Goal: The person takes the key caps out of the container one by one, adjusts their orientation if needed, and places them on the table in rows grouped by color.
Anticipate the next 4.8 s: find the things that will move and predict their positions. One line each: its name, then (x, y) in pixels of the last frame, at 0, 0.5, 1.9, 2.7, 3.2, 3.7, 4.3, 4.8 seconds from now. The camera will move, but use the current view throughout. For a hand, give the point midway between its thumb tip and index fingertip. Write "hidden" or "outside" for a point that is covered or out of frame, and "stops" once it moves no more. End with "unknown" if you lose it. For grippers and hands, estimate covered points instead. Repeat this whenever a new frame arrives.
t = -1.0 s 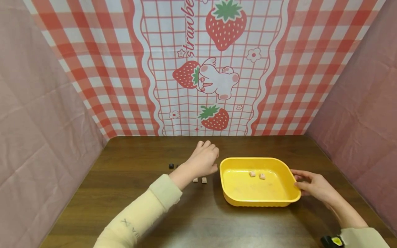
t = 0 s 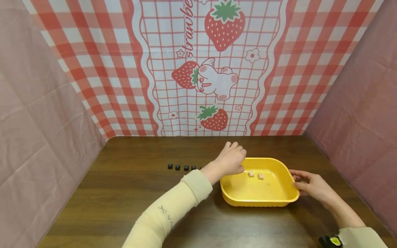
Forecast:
pale pink keycap: (251, 174) (251, 174) hidden hidden hidden (249, 178) (242, 171) (234, 165)
left hand: (244, 163) (253, 168) (255, 176) (255, 176) (254, 178) (252, 177) (246, 171) (237, 166)

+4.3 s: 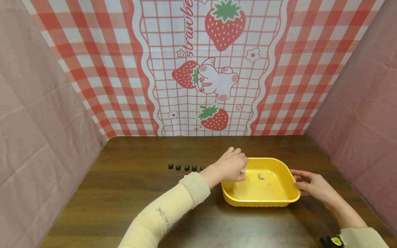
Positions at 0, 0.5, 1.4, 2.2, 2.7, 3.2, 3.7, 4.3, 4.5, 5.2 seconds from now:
pale pink keycap: (243, 171) (235, 165) (208, 165) (187, 170) (180, 173) (177, 175) stops
left hand: (246, 171) (237, 166) (211, 166) (190, 171) (183, 173) (180, 175) (180, 177) (181, 173) (183, 169) (208, 159)

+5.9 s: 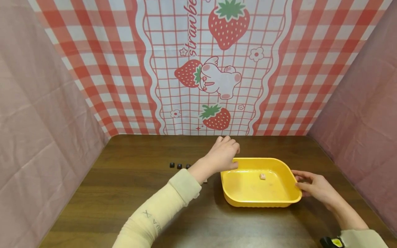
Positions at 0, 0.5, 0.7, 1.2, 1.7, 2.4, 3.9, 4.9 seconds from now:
pale pink keycap: (262, 176) (262, 176) (262, 176) (262, 176) (263, 178) (266, 180) (257, 185) (251, 178)
left hand: (240, 159) (258, 165) (264, 169) (266, 172) (267, 175) (268, 179) (259, 186) (252, 177)

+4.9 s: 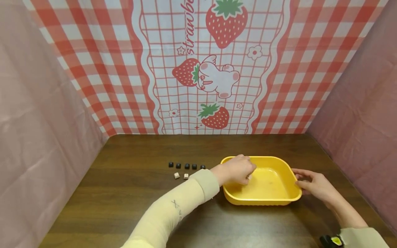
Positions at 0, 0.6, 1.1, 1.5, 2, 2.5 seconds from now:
pale pink keycap: (250, 177) (234, 169) (212, 164) (193, 163) (173, 171) hidden
left hand: (251, 176) (235, 170) (213, 165) (193, 164) (175, 171) unknown

